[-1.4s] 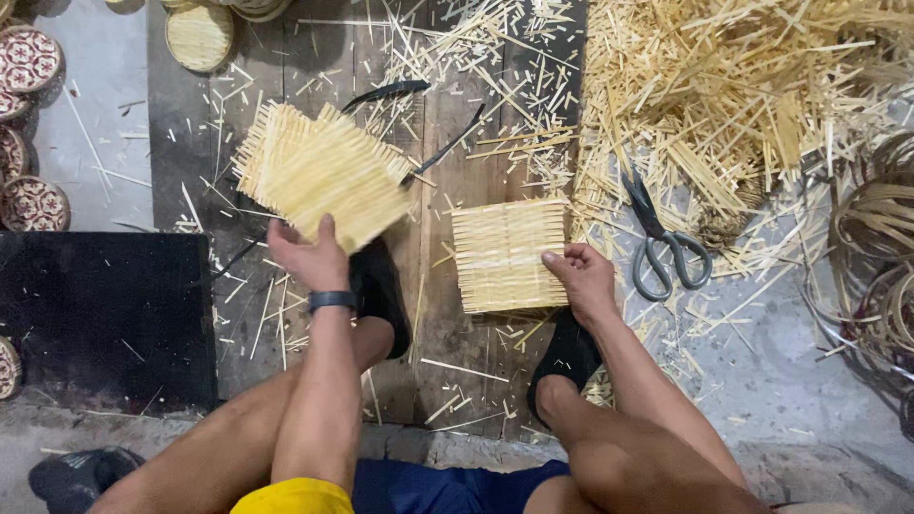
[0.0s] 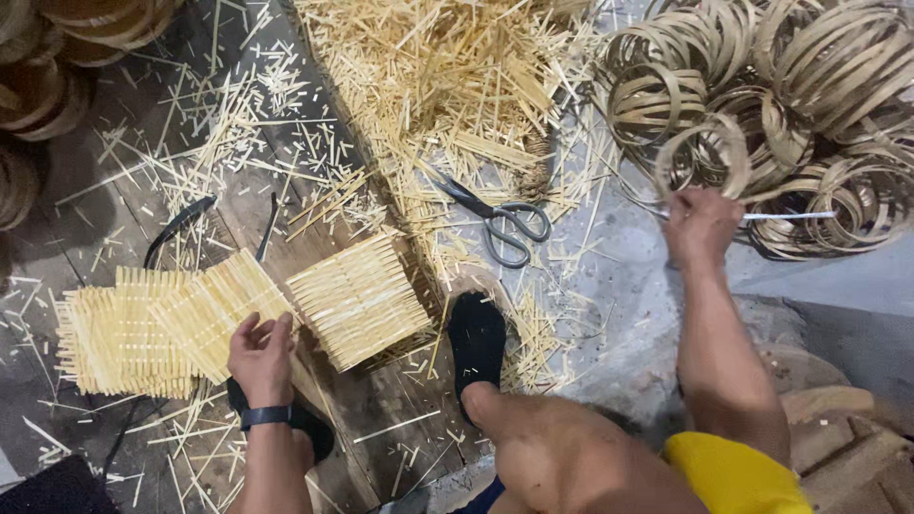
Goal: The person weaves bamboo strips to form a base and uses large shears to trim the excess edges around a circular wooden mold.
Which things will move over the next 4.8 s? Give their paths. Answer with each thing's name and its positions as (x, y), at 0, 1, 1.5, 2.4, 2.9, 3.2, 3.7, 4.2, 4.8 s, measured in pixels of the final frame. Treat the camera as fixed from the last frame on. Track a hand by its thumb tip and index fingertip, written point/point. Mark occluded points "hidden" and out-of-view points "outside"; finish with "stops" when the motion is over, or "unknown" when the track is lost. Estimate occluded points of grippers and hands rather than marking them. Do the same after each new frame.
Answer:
square woven bamboo mat: (228, 314) (187, 346) stops
thin bamboo ring: (701, 161) (588, 437) outside (224, 435) (294, 414) (292, 347) (345, 308) stops
left hand: (287, 318)/(260, 313) (383, 276)/(407, 255) (294, 415)/(316, 394) (145, 350)/(197, 348) (239, 318)/(255, 342) (235, 299)/(249, 313) (314, 312)/(309, 307) stops
right hand: (673, 202)/(677, 200) (607, 354)/(594, 343) (339, 467)/(314, 457) (320, 309)/(308, 326) (315, 300)/(352, 326) (336, 294)/(347, 299) (381, 279)/(386, 267) stops

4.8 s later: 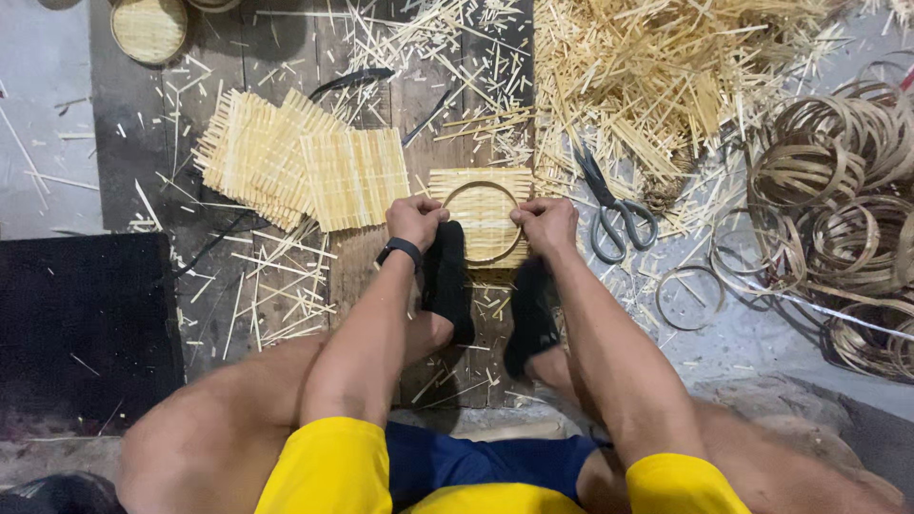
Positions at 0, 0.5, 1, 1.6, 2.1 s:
square woven bamboo mat: (481, 217) (495, 210) (508, 213) (507, 219) hidden
thin bamboo ring: (480, 223) (488, 221) (497, 225) (499, 228) (487, 228)
left hand: (443, 214)/(437, 207) (462, 191)/(461, 184) (494, 186)/(494, 186) (497, 193)/(492, 188) (472, 262)/(480, 253)
right hand: (516, 214)/(524, 208) (495, 237)/(498, 250) (478, 262)/(479, 278) (531, 206)/(532, 212) (681, 210)/(683, 207)

